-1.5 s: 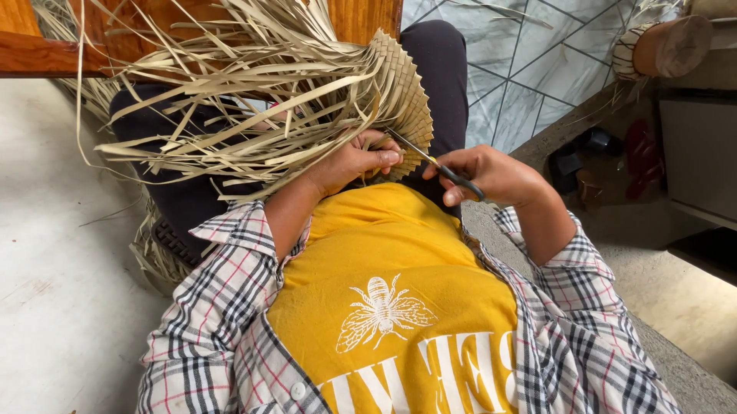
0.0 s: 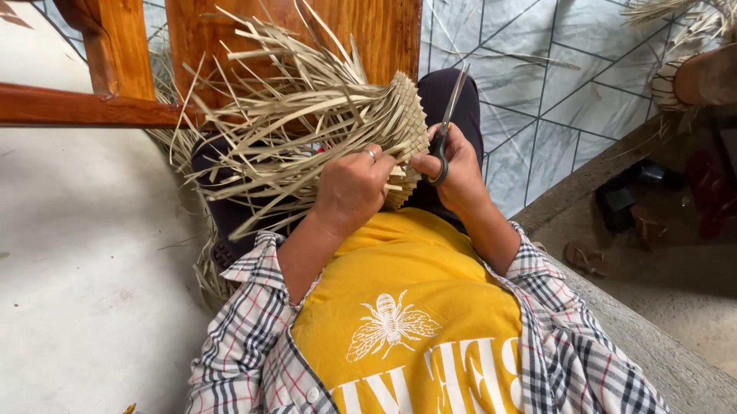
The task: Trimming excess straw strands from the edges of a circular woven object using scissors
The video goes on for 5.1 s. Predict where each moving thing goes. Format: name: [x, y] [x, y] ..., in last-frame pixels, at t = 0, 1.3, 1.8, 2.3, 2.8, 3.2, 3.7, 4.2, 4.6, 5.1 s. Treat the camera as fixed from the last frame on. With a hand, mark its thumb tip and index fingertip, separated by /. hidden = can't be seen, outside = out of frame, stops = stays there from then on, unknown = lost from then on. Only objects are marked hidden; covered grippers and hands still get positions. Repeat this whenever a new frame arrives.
circular woven straw piece: [386, 127] [397, 125] [392, 125] [402, 132] [402, 133] [400, 132] [400, 133] [402, 131] [398, 133] [398, 126]
black-handled scissors: [444, 127] [453, 123] [445, 132] [476, 197] [467, 207] [453, 202] [444, 194] [446, 193] [468, 148] [452, 131]
bunch of cut straw strands: [389, 159] [388, 163] [392, 160] [396, 169] [393, 172] [391, 171] [389, 172] [388, 175] stops
left hand: [382, 171]/[385, 167] [388, 164]/[391, 157] [399, 162]/[398, 169] [421, 184]/[417, 184] [418, 185]/[416, 183] [418, 186]/[416, 184] [416, 189]/[413, 189] [416, 189]/[413, 187] [408, 181]/[408, 189] [397, 179]/[399, 168]
right hand: [407, 160]/[428, 138] [413, 153]/[435, 132] [411, 159]/[429, 140] [471, 244]/[467, 216] [483, 251]/[466, 226] [461, 240]/[445, 211] [452, 228]/[438, 207] [449, 226]/[439, 205] [430, 183]/[448, 150] [419, 159]/[436, 140]

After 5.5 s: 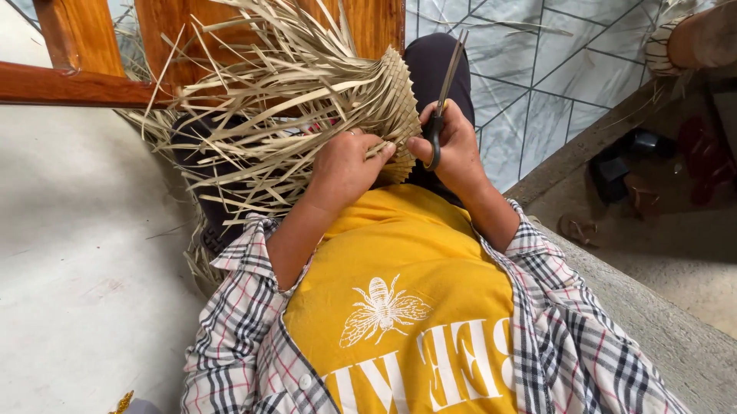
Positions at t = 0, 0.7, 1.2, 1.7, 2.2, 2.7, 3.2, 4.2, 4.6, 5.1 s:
black-handled scissors: [439, 110] [436, 120] [465, 181] [446, 176] [438, 163] [432, 164] [481, 151] [432, 103] stops
bunch of cut straw strands: [378, 149] [406, 162] [385, 143] [377, 141] [374, 145] [373, 147] [369, 145] [366, 143] [370, 146] [379, 149]
left hand: [387, 151]/[383, 151] [405, 158]/[397, 157] [395, 149]/[399, 150] [397, 152]/[395, 150] [396, 160]/[395, 157] [396, 160]/[396, 158] [388, 154]/[391, 155] [381, 142]/[380, 142] [373, 163]/[372, 141] [380, 156]/[376, 143]
right hand: [407, 143]/[424, 120] [414, 148]/[426, 128] [471, 229]/[458, 201] [452, 215]/[438, 194] [451, 191]/[434, 182] [440, 198]/[430, 183] [476, 197]/[472, 167] [404, 138]/[417, 114] stops

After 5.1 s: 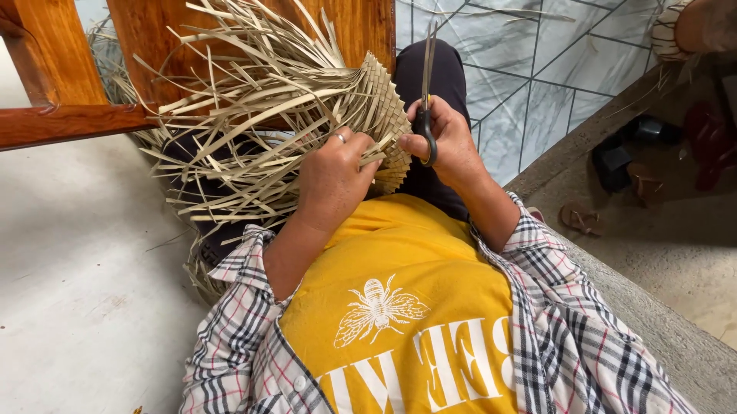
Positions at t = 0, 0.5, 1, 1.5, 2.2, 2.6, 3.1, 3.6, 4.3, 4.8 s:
circular woven straw piece: [371, 109] [368, 109] [368, 111] [370, 115] [369, 119] [369, 119] [369, 119] [369, 116] [425, 95] [382, 96]
black-handled scissors: [424, 107] [421, 111] [422, 124] [450, 182] [427, 168] [422, 165] [423, 163] [475, 148] [531, 133] [450, 131]
bunch of cut straw strands: [373, 154] [375, 155] [363, 151] [362, 149] [360, 156] [357, 156] [358, 158] [356, 157] [348, 128] [355, 187]
left hand: [375, 161]/[370, 149] [381, 163]/[376, 154] [391, 159]/[386, 153] [384, 156]/[384, 152] [387, 167]/[387, 162] [386, 167]/[386, 164] [386, 168]/[387, 164] [381, 169]/[380, 166] [331, 117]/[357, 95] [364, 189]/[375, 182]
right hand: [395, 142]/[408, 118] [397, 146]/[409, 124] [402, 155]/[413, 133] [461, 222]/[453, 208] [440, 203]/[432, 193] [435, 193]/[428, 192] [440, 191]/[431, 184] [484, 199]/[469, 168] [457, 143]/[504, 132] [406, 150]/[432, 136]

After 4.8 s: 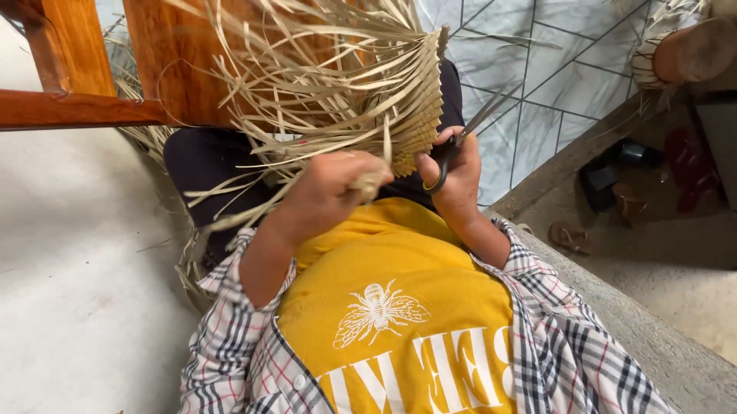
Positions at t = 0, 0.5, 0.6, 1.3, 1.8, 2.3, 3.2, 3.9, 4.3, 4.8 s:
black-handled scissors: [459, 137] [451, 124] [450, 123] [450, 113] [445, 112] [444, 114] [435, 120] [431, 116] stops
bunch of cut straw strands: [366, 184] [86, 281] [226, 275] [344, 144] [377, 138] [386, 149] [367, 156] [348, 140] [349, 143] [356, 145]
left hand: [374, 187]/[387, 180] [41, 296]/[66, 296] [239, 209]/[267, 215] [382, 180]/[373, 131] [385, 129]/[392, 124] [380, 119]/[393, 117] [371, 130]/[384, 134] [350, 123]/[351, 119] [346, 120]/[351, 122] [361, 130]/[357, 125]
right hand: [416, 153]/[441, 141] [412, 136]/[437, 122] [411, 137]/[435, 122] [410, 132]/[433, 116] [401, 137]/[426, 114] [402, 138]/[425, 119] [390, 142]/[412, 122] [388, 136]/[413, 119] [384, 131]/[408, 115] [383, 131]/[408, 115]

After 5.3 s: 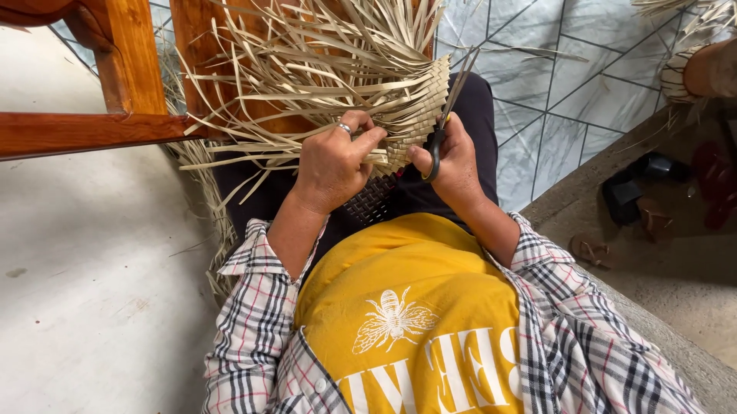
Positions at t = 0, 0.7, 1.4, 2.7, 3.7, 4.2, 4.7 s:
circular woven straw piece: [403, 109] [406, 108] [403, 106] [404, 124] stops
black-handled scissors: [441, 124] [429, 137] [433, 132] [442, 196] [432, 177] [432, 179] [442, 181]
bunch of cut straw strands: [374, 156] [375, 141] [400, 158] [371, 157] stops
left hand: [369, 143]/[378, 139] [401, 156]/[400, 157] [395, 164]/[393, 154] [400, 168]/[398, 170] [403, 169]/[404, 170] [402, 169]/[403, 169] [399, 164]/[404, 165]
right hand: [401, 146]/[424, 130] [405, 154]/[425, 139] [410, 150]/[426, 128] [458, 234]/[434, 209] [443, 205]/[429, 194] [438, 210]/[424, 192] [449, 222]/[438, 202]

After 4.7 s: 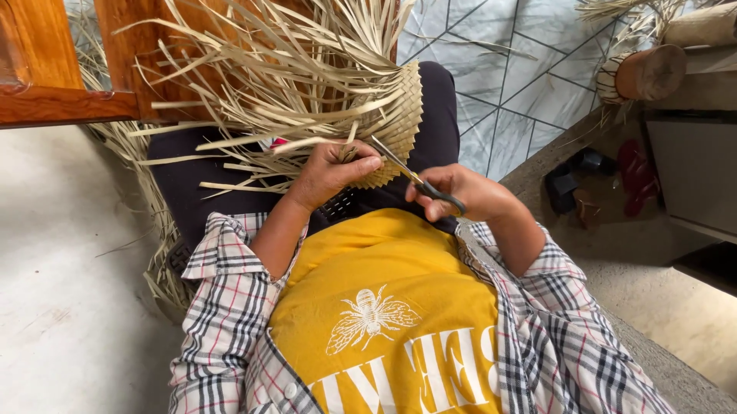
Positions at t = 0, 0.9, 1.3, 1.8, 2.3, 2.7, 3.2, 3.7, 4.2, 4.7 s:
black-handled scissors: [417, 179] [421, 113] [417, 127] [436, 193] [426, 205] [406, 191] [403, 185] [401, 184] [450, 193] [431, 124]
bunch of cut straw strands: [347, 152] [361, 159] [363, 146] [354, 150] [348, 155] [345, 157] [345, 157] [344, 155] [341, 154] [333, 162]
left hand: [373, 160]/[378, 162] [352, 150]/[355, 145] [373, 160]/[367, 154] [375, 169]/[374, 172] [374, 172]/[375, 169] [372, 177]/[375, 171] [370, 176]/[373, 169] [368, 175]/[371, 169] [368, 167]/[370, 166] [338, 166]/[348, 155]
right hand: [424, 221]/[412, 200] [385, 138]/[406, 119] [383, 146]/[402, 130] [432, 246]/[423, 207] [435, 242]/[419, 224] [413, 228]/[400, 204] [418, 214]/[399, 200] [411, 217]/[395, 198] [442, 234]/[442, 210] [396, 148]/[415, 128]

